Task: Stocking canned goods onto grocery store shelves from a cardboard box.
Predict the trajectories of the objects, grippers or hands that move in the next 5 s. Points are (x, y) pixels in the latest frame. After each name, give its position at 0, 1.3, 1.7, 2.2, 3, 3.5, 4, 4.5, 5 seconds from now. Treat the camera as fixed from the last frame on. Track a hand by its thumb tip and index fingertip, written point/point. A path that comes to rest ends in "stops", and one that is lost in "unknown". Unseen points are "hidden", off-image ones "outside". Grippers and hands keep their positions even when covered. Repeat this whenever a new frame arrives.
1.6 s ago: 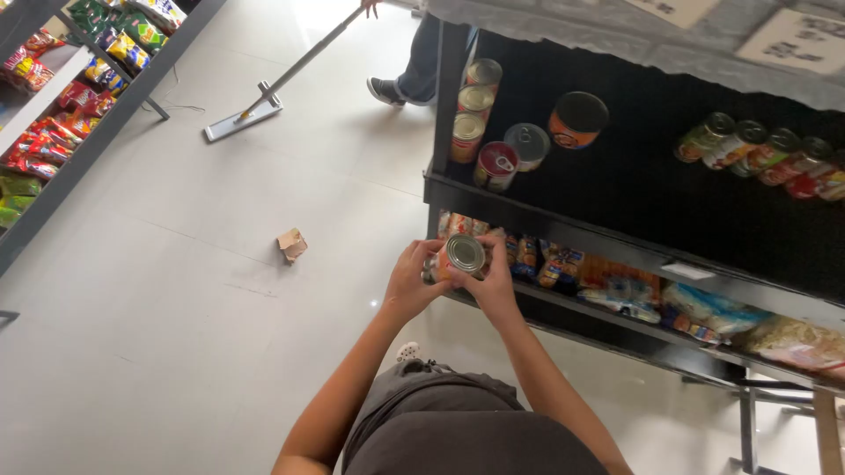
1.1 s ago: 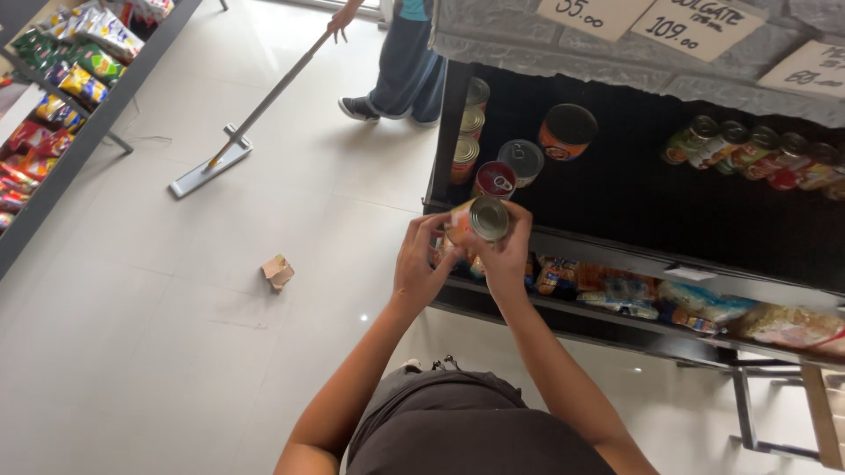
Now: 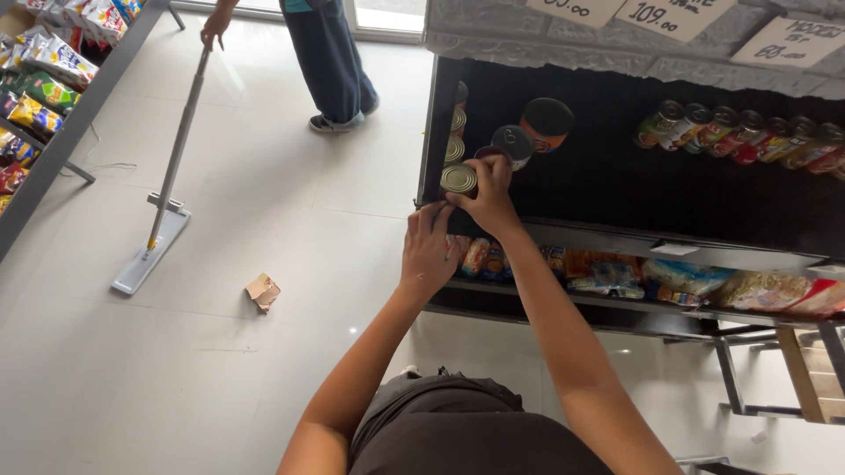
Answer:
left hand: (459, 241)/(448, 204) (454, 268)/(448, 238) (473, 312)/(464, 289) (570, 407)/(567, 385) outside outside outside outside outside
right hand: (447, 195)/(467, 163) (455, 229)/(467, 197) (494, 304)/(492, 283) (584, 397)/(577, 378) outside outside outside outside outside

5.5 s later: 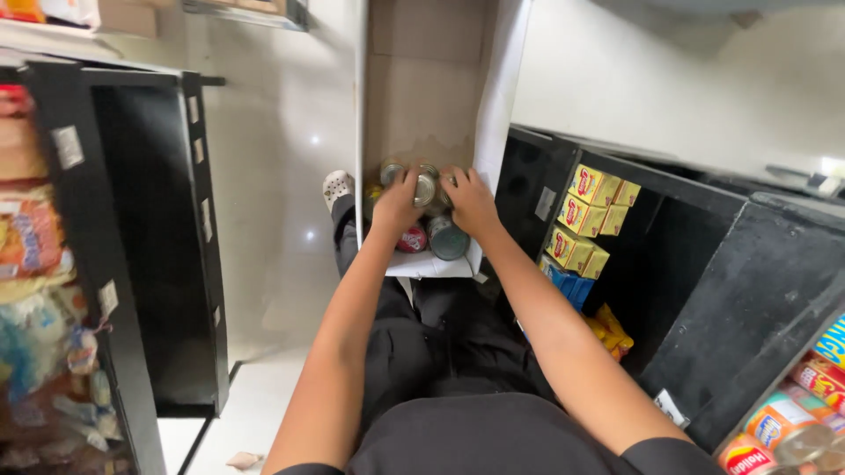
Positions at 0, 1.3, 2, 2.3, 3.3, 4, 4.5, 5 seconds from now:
orange-label can with gold lid: (449, 185) outside outside outside outside outside outside outside
yellow-orange can with gold lid: (422, 189) outside outside outside outside outside outside outside
left hand: (422, 204)/(420, 170) outside outside outside outside outside outside outside
right hand: (457, 204)/(443, 180) outside outside outside outside outside outside outside

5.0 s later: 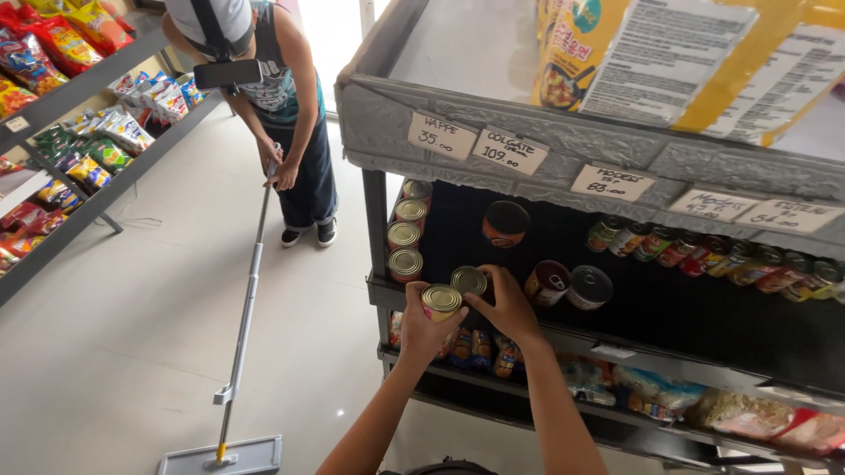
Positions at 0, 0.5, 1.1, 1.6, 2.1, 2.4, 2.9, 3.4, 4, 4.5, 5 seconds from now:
orange-label can with gold lid: (469, 284) (450, 252) (448, 246) stops
yellow-orange can with gold lid: (441, 305) (436, 302) (462, 271) (449, 275) (447, 273) (441, 277) (453, 286) (445, 279) (466, 284) (464, 279) (454, 244)
left hand: (464, 308)/(428, 287) (461, 312)/(430, 287) (438, 264)/(440, 245) (437, 285)/(445, 262) (425, 286)/(430, 269) (420, 290)/(428, 269) (417, 290)/(422, 272) (416, 291)/(420, 276) (418, 293)/(422, 280) (419, 292)/(422, 279) (427, 293)/(429, 273)
right hand: (467, 292)/(479, 269) (449, 271)/(471, 244) (457, 281)/(468, 259) (444, 295)/(465, 265) (446, 292)/(461, 258) (455, 290)/(454, 269) (490, 283)/(481, 278) (451, 275)/(474, 268) (462, 287)/(486, 271) (449, 289)/(488, 260) (442, 251)/(480, 229)

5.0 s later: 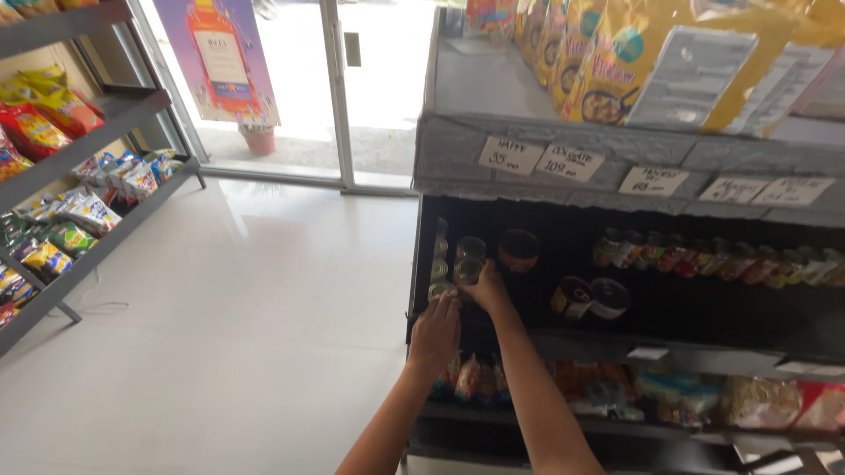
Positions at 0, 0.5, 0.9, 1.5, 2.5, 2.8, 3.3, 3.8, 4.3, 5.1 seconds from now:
yellow-orange can with gold lid: (467, 272) (464, 249) (473, 258) (444, 244) stops
left hand: (456, 318)/(456, 298) (463, 313)/(461, 289) (469, 319)/(467, 295) (538, 399)/(542, 395) outside outside outside outside outside outside
right hand: (453, 281)/(485, 257) (452, 255)/(472, 232) (472, 276)/(485, 253) (559, 416)/(550, 411) outside outside outside outside outside outside

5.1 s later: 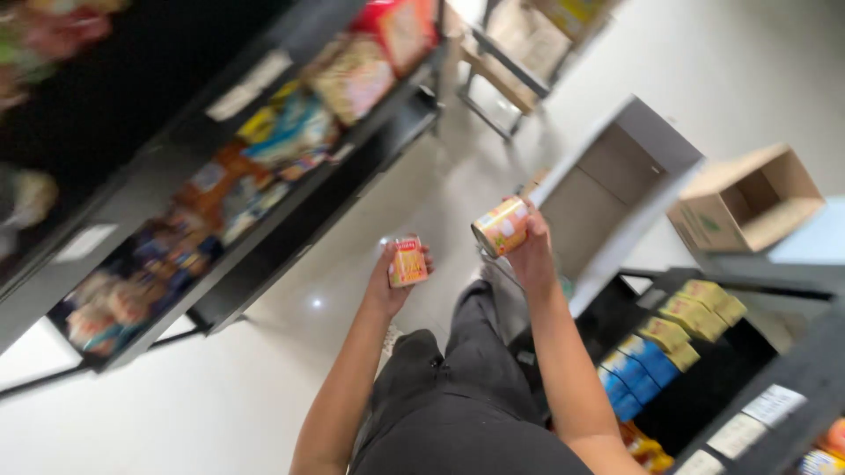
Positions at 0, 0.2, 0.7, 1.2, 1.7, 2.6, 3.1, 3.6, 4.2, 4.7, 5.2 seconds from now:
orange-label can with gold lid: (502, 227) (398, 262) (151, 357) outside outside outside outside outside outside outside hidden
orange-label can with red band: (408, 261) (333, 316) (92, 469) outside outside outside outside outside outside outside hidden
left hand: (386, 243)/(414, 237) (300, 307)/(334, 296) outside/(58, 448) outside outside outside outside outside outside (159, 376)/(150, 358) (304, 321)/(310, 304)
right hand: (531, 223)/(509, 200) (417, 242)/(395, 240) (114, 345)/(129, 345) outside outside outside outside outside outside (183, 373)/(186, 361) (336, 332)/(336, 325)

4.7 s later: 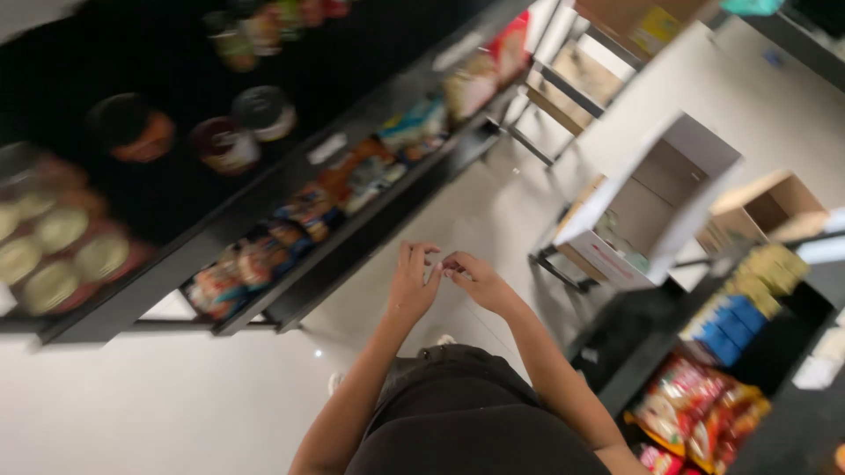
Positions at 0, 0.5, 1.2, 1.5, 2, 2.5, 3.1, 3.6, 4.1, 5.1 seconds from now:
orange-label can with gold lid: hidden (608, 181) (608, 181) (608, 181) (608, 181) (599, 156) (612, 147) (646, 156) (648, 171) (486, 327)
yellow-orange can with gold lid: hidden (617, 216) (617, 216) (617, 216) (604, 183) (596, 195) (618, 185) (608, 208) (657, 219) (577, 265)
orange-label can with gold lid: hidden (601, 204) (601, 204) (601, 204) hidden hidden (592, 189) (616, 208) (650, 235) (588, 306)
left hand: (440, 268)/(436, 252) (536, 234)/(541, 220) (569, 200)/(578, 184) (593, 189)/(598, 184) (601, 170)/(614, 159) (593, 179)/(597, 176) (605, 167)/(611, 156) (636, 177)/(646, 160) (646, 190)/(623, 164) (478, 307)/(469, 296)
right hand: (448, 272)/(443, 267) (553, 248)/(547, 246) (633, 235)/(648, 229) (640, 216)/(647, 206) (621, 183)/(620, 178) (594, 199)/(604, 185) (592, 191)/(607, 166) (606, 209)/(619, 191) (691, 213)/(662, 210) (617, 271)/(585, 256)

